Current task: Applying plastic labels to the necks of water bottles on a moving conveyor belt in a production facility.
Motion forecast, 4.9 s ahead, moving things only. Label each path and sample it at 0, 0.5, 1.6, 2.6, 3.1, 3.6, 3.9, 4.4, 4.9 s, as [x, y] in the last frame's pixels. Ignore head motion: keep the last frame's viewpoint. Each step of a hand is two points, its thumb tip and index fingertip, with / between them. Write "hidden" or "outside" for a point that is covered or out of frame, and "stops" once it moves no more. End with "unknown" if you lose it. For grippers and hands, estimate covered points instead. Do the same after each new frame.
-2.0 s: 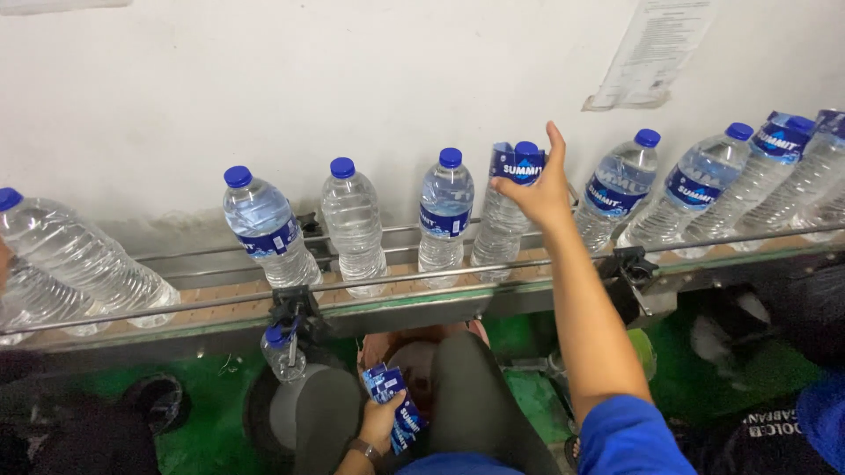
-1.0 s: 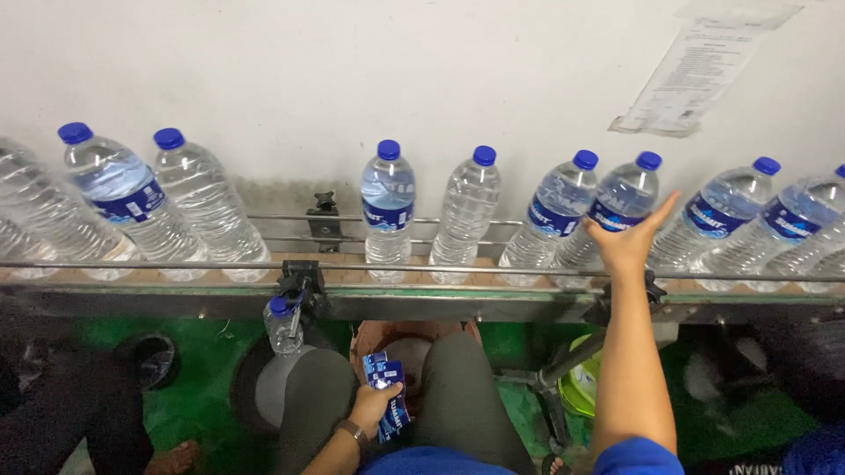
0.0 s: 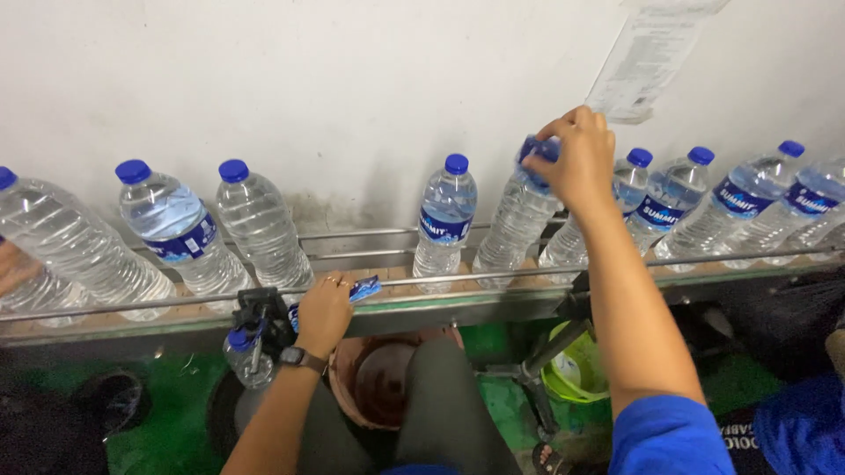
stack of blue plastic labels: [354, 290] [353, 291] [369, 418] hidden hidden [399, 392] [411, 369] [416, 383] [379, 362]
blue Summit label sleeve: [537, 158] [604, 158] [793, 212] [793, 212] [793, 212] [793, 212] [793, 212] [793, 212] hidden
blue Summit label sleeve: hidden hidden [371, 415] [548, 183] [582, 208] [618, 218] [675, 215] stops
blue Summit label sleeve: hidden hidden hidden hidden hidden hidden [451, 366] [584, 160] [717, 193]
left hand: [347, 300]/[349, 281] [344, 293]/[350, 281] [380, 408]/[384, 403] unknown
right hand: [529, 164]/[543, 141] [552, 193]/[639, 138] [379, 415]/[405, 422] [525, 188]/[589, 134] [539, 218]/[617, 180] [600, 215]/[657, 200] [442, 355]/[443, 346] [560, 163]/[577, 151] [412, 349]/[426, 358]

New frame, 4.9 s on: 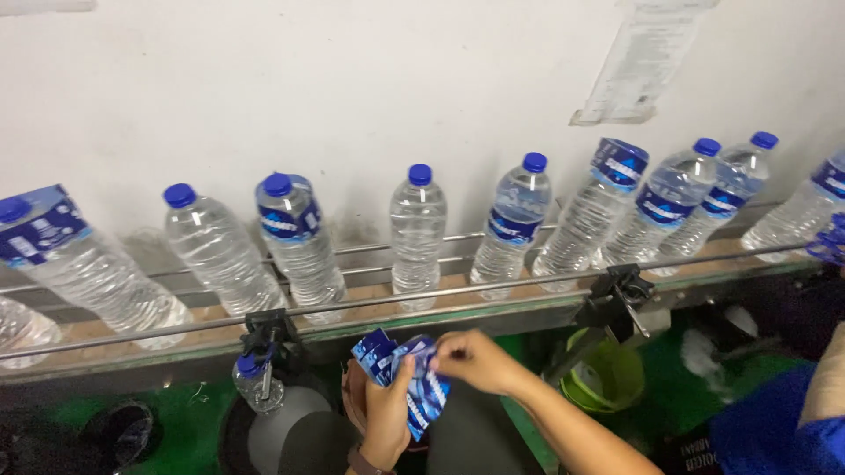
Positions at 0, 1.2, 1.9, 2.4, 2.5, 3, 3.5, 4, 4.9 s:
stack of blue plastic labels: [395, 377] [420, 409] [414, 414] [417, 437] [425, 436] [402, 431] [386, 437] [399, 458] [395, 440]
blue Summit label sleeve: [424, 365] [541, 220] [614, 225] stops
blue Summit label sleeve: hidden hidden hidden [558, 139] [504, 156] [527, 200] stops
blue Summit label sleeve: hidden hidden hidden hidden hidden hidden [388, 424] [382, 414] [479, 202]
left hand: [407, 354]/[407, 344] [429, 395]/[424, 398] [423, 394]/[419, 404] [423, 427]/[431, 419] [431, 430]/[438, 425] [409, 415]/[404, 416] [393, 414]/[388, 419] [404, 414]/[411, 422] [399, 423]/[396, 422]
right hand: [429, 362]/[444, 371] [517, 216]/[611, 175] [469, 348]/[492, 328] [510, 182]/[517, 178] [498, 172]/[513, 159] [465, 306]/[465, 309] [399, 401]/[397, 397] [404, 397]/[402, 399] [477, 182]/[485, 160]

